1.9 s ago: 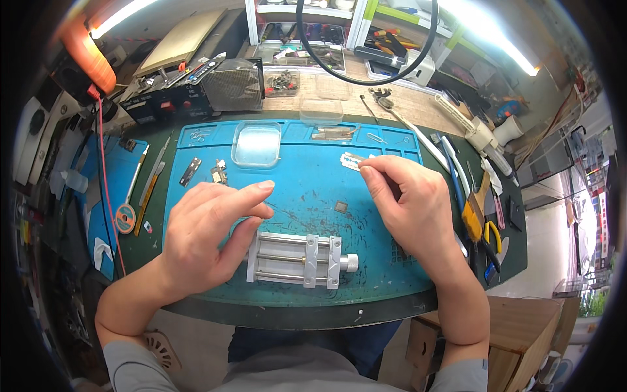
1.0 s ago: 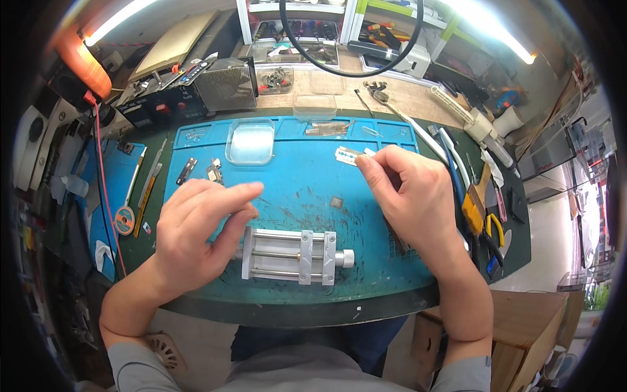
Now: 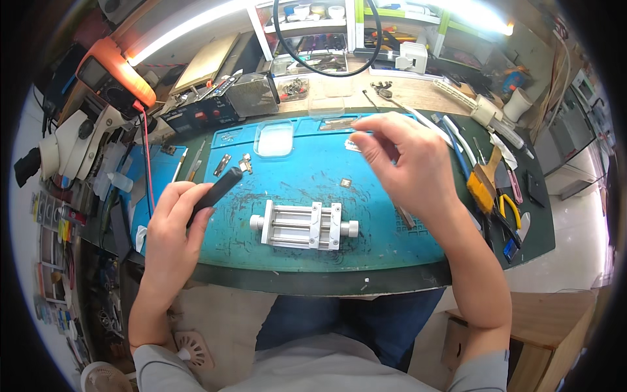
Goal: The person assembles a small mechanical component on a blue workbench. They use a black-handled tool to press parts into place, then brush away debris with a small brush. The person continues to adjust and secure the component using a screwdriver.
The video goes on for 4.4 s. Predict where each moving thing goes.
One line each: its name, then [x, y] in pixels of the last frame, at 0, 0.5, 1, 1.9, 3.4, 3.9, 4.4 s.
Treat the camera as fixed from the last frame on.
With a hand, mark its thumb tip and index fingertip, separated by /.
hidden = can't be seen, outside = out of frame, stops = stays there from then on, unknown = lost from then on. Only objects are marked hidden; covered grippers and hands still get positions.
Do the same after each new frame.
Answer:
black pen-shaped rotary tool: [212, 196] [379, 182] [368, 182] [361, 203] [376, 237] [399, 224] [381, 237]
silver metal vise: [303, 225] [303, 225] [299, 225] [275, 212] stops
left hand: [208, 211]/[208, 186] [293, 237]/[288, 211] [279, 245]/[272, 190] [272, 262]/[259, 230] [366, 281]/[351, 228] [320, 290]/[318, 276] [241, 238]/[223, 195]
right hand: [354, 143]/[360, 128] [380, 201]/[365, 168] [382, 196]/[356, 170] [363, 223]/[339, 185] [377, 247]/[354, 217] [374, 238]/[373, 215] [363, 238]/[357, 228]

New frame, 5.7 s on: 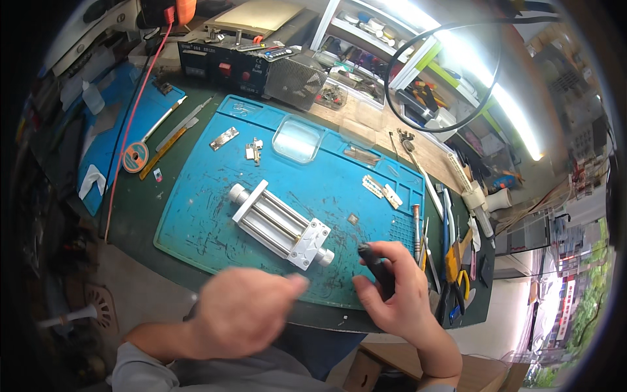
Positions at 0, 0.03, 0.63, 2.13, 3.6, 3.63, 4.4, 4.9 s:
black pen-shaped rotary tool: [380, 270] [375, 269] [363, 278] [365, 274] [369, 275] [369, 275] [365, 274] [372, 277]
left hand: [274, 304]/[297, 278] [297, 314]/[313, 278] [348, 306]/[347, 270] [349, 305]/[346, 270] [348, 309]/[347, 273] [348, 308]/[348, 273] [349, 308]/[345, 271] [347, 309]/[350, 275]
right hand: [360, 281]/[368, 247] [361, 280]/[365, 245] [361, 285]/[357, 258] [367, 281]/[365, 258] [369, 282]/[368, 259] [370, 282]/[368, 259] [367, 282]/[365, 258] [371, 288]/[370, 258]

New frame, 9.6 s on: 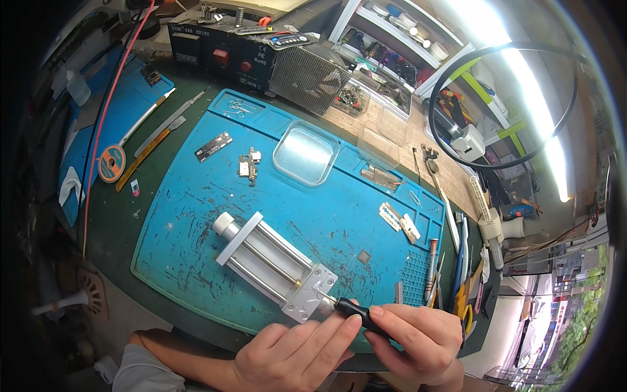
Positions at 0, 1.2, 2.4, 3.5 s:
black pen-shaped rotary tool: [369, 319] [458, 269] [441, 225] [445, 223]
left hand: [346, 348]/[345, 317] [61, 188]/[45, 161] [54, 247]/[55, 250] [210, 294]/[209, 265]
right hand: [371, 330]/[374, 310] [456, 290]/[468, 249] [438, 241]/[447, 210] [436, 240]/[444, 205]

